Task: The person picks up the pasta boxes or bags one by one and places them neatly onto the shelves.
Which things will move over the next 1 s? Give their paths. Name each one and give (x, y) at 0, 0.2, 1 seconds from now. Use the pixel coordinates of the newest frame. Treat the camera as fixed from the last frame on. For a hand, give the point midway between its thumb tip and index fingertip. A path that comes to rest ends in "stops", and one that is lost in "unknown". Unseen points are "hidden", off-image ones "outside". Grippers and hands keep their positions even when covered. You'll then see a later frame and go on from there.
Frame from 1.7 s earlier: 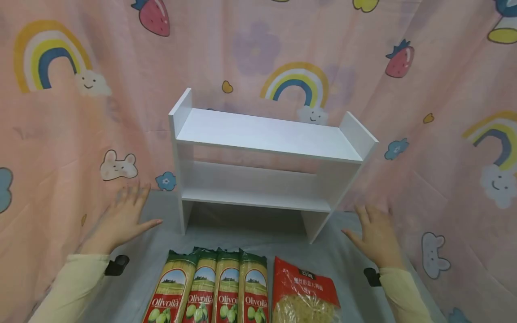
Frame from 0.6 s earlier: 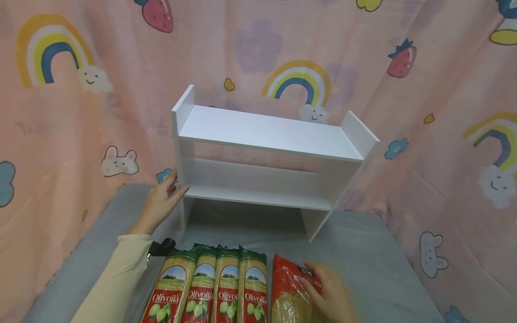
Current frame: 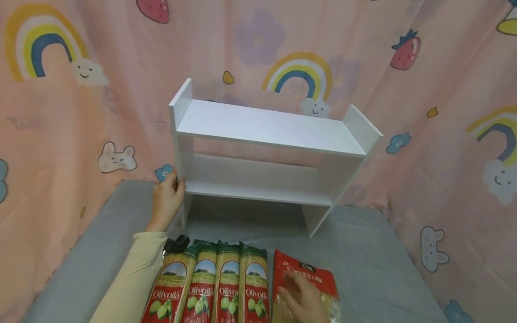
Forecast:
right hand: (285, 279) (275, 284) (270, 300)

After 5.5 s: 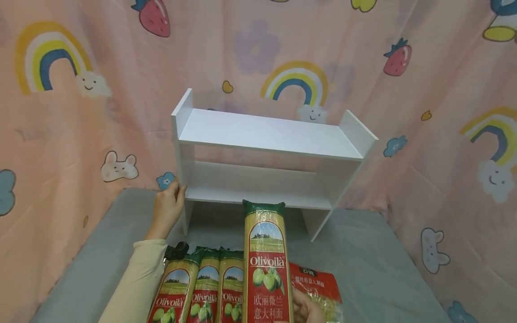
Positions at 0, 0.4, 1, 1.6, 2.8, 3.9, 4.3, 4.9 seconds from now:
green and yellow Olivoila spaghetti pack: hidden hidden (263, 240) (262, 222) (249, 191) (233, 147) stops

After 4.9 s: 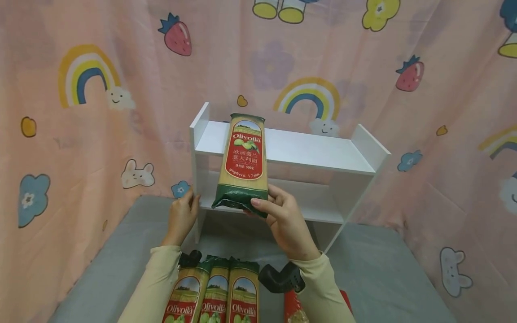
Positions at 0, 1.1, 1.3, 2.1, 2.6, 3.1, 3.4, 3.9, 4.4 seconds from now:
green and yellow Olivoila spaghetti pack: (244, 155) (234, 145) stops
right hand: (259, 190) (252, 177) (254, 182) (268, 218) (273, 238) (277, 256) (279, 265) (277, 287) (273, 297)

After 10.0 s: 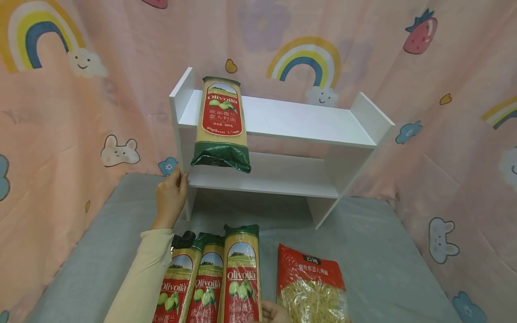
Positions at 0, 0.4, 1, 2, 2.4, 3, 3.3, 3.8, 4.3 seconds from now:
green and yellow Olivoila spaghetti pack: hidden hidden (261, 268) (274, 253) (278, 244) (280, 232) (281, 219) (277, 194) (273, 174)

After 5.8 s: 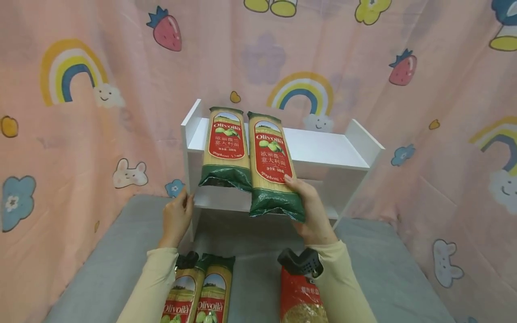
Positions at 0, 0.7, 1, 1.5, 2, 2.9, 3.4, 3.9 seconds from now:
green and yellow Olivoila spaghetti pack: (271, 159) (270, 156) (268, 151) (264, 144) stops
right hand: (289, 179) (292, 187) (290, 178) (283, 166) (284, 169) (305, 200) (319, 219) (332, 239)

